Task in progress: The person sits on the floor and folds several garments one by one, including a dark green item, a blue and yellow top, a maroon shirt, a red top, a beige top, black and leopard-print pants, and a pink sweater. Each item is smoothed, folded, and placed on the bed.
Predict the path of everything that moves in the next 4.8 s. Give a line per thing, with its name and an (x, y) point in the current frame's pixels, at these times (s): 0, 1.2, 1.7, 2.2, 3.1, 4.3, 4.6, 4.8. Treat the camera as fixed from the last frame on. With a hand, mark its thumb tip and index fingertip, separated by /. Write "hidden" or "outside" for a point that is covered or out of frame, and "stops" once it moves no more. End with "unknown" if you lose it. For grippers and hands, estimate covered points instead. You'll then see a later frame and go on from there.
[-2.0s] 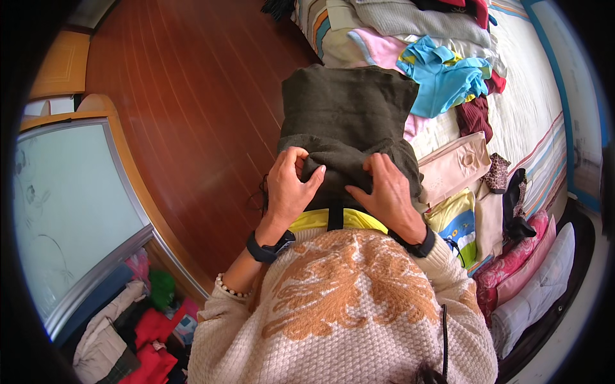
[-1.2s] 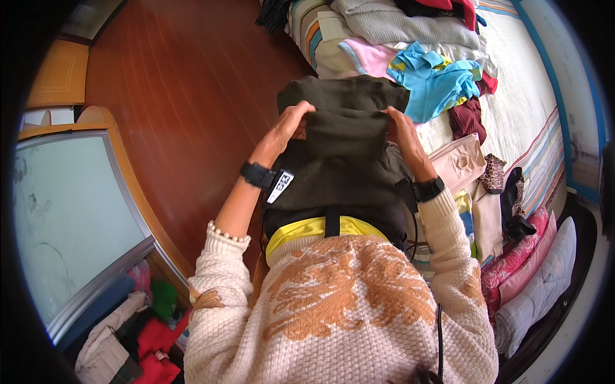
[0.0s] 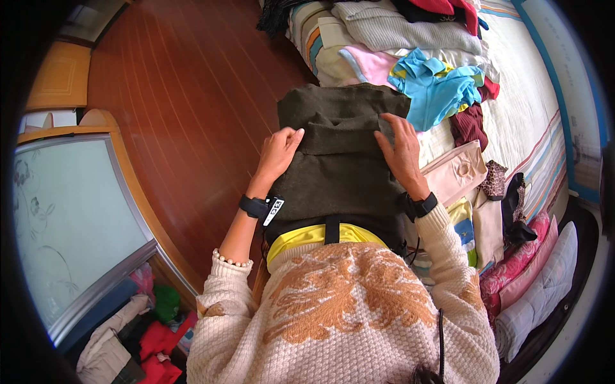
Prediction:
dark green garment: (340, 152) (338, 151) (340, 151) (342, 149) (347, 147) (335, 140) (336, 141) (327, 145)
left hand: (304, 135)/(296, 135) (326, 107)/(319, 96) (298, 145)/(286, 143) (292, 152)/(279, 154) (272, 155)/(273, 137) (279, 143)/(286, 139) (293, 148)/(303, 142) (280, 143)/(292, 137)
right hand: (377, 134)/(382, 120) (369, 104)/(373, 95) (384, 152)/(397, 153) (379, 162)/(390, 144) (401, 180)/(395, 145) (338, 144)/(340, 114) (341, 145)/(341, 117) (321, 151)/(321, 123)

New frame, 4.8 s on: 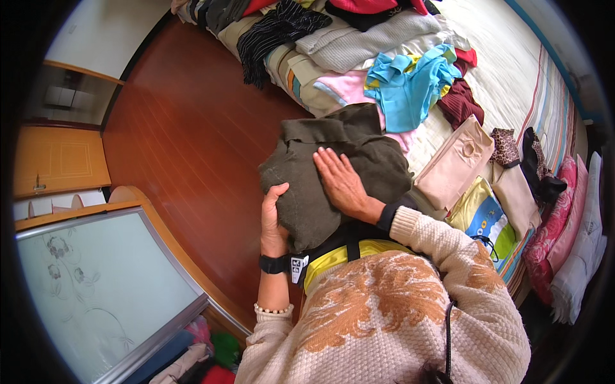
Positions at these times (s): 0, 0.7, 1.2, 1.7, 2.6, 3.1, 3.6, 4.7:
dark green garment: (329, 173) (366, 148) (359, 149) (357, 151) (377, 153) (477, 183) (542, 210) (520, 191)
left hand: (285, 184)/(295, 175) (406, 199)/(410, 176) (405, 202)/(414, 182) (406, 201)/(411, 185) (346, 172)/(345, 163) (421, 180)/(418, 167) (430, 185)/(431, 174) (404, 184)/(405, 181)
right hand: (328, 179)/(319, 155) (423, 172)/(417, 166) (316, 118)/(321, 111) (311, 107)/(313, 104) (385, 163)/(374, 160) (456, 205)/(435, 185) (545, 233)/(540, 216) (493, 178)/(491, 174)

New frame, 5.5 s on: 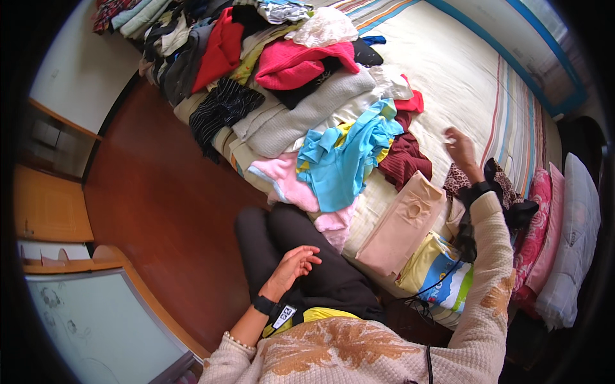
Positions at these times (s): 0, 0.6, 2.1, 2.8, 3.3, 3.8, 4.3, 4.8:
blue and yellow top: (348, 154) (339, 174) (153, 242) (150, 153) (120, 137) (277, 220) (279, 226) (285, 230)
left hand: (309, 252)/(316, 250) (276, 236)/(276, 220) (60, 198)/(98, 172) (67, 167)/(74, 156) (55, 185)/(60, 174) (258, 293)/(260, 290) (275, 291)/(267, 279) (307, 310)/(308, 291)
right hand: (446, 146)/(445, 136) (348, 161)/(351, 156) (100, 180)/(106, 185) outside outside (359, 236)/(352, 228) (350, 249)/(341, 228) (354, 298)/(345, 296)

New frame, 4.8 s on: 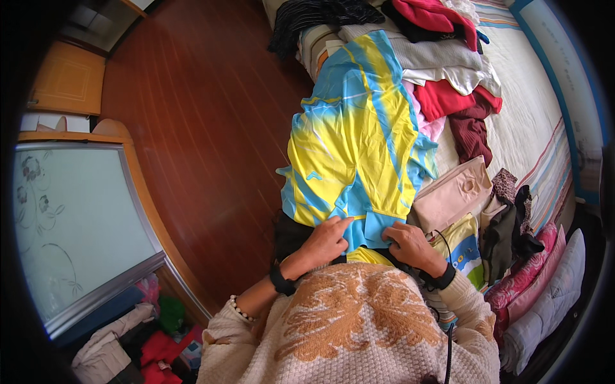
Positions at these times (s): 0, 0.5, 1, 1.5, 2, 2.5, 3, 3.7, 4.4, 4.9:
blue and yellow top: (357, 144) (355, 148) (355, 145) (350, 141) (352, 139) (356, 135) (358, 99) (359, 109) (357, 122) (364, 119)
left hand: (342, 238)/(352, 218) (325, 213)/(315, 204) (326, 202)/(328, 196) (295, 183)/(287, 189) (278, 137)/(274, 144) (308, 91)/(312, 94) (289, 44)/(288, 41) (283, 160)/(291, 158) (284, 144)/(285, 139) (305, 165)/(306, 161)
right hand: (395, 242)/(387, 236) (360, 204)/(359, 193) (364, 211)/(363, 207) (379, 54)/(372, 42) (390, 36)/(388, 32) (399, 45)/(402, 37) (419, 15)/(424, 13) (328, 207)/(319, 170) (331, 221)/(314, 199) (428, 150)/(437, 146)

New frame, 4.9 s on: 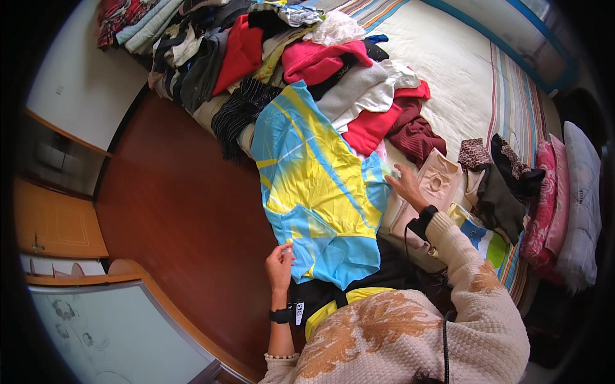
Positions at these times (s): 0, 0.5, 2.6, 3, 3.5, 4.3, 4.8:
blue and yellow top: (317, 187) (318, 188) (342, 208) (357, 227) (268, 162) (333, 217) (334, 193)
left hand: (290, 249)/(290, 244) (289, 252)/(288, 256) (403, 277)/(400, 269) (399, 282)/(391, 272) (231, 266)/(223, 265) (274, 262)/(280, 256) (316, 211)/(311, 197)
right hand: (387, 176)/(393, 167) (392, 169)/(395, 168) (301, 151)/(300, 146) (283, 193)/(285, 185) (413, 51)/(403, 44) (324, 235)/(310, 217) (339, 212)/(326, 206)

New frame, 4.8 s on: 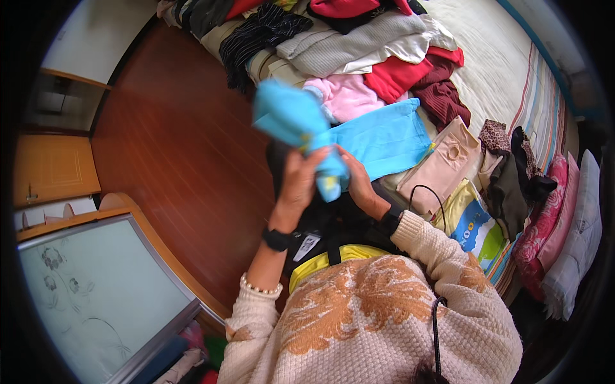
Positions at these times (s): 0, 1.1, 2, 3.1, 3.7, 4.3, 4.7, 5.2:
blue and yellow top: (346, 134) (366, 148) (352, 164) (425, 129) (483, 104) (483, 104) hidden hidden
maroon shirt: (441, 94) (441, 94) (441, 94) (441, 94) (441, 94) (468, 68) (523, 107) (333, 186)
left hand: (326, 150)/(321, 133) (341, 163)/(336, 151) (328, 165)/(322, 166) (370, 163)/(362, 153) (349, 176)/(344, 171) (287, 155)/(285, 148) (324, 163)/(319, 85) (241, 179)/(246, 158)
right hand: (348, 157)/(334, 147) (350, 158)/(354, 132) (360, 163)/(344, 157) (448, 126)/(436, 115) (453, 102)/(465, 88) (483, 57)/(481, 43) (588, 108)/(578, 80) (461, 74)/(433, 47)

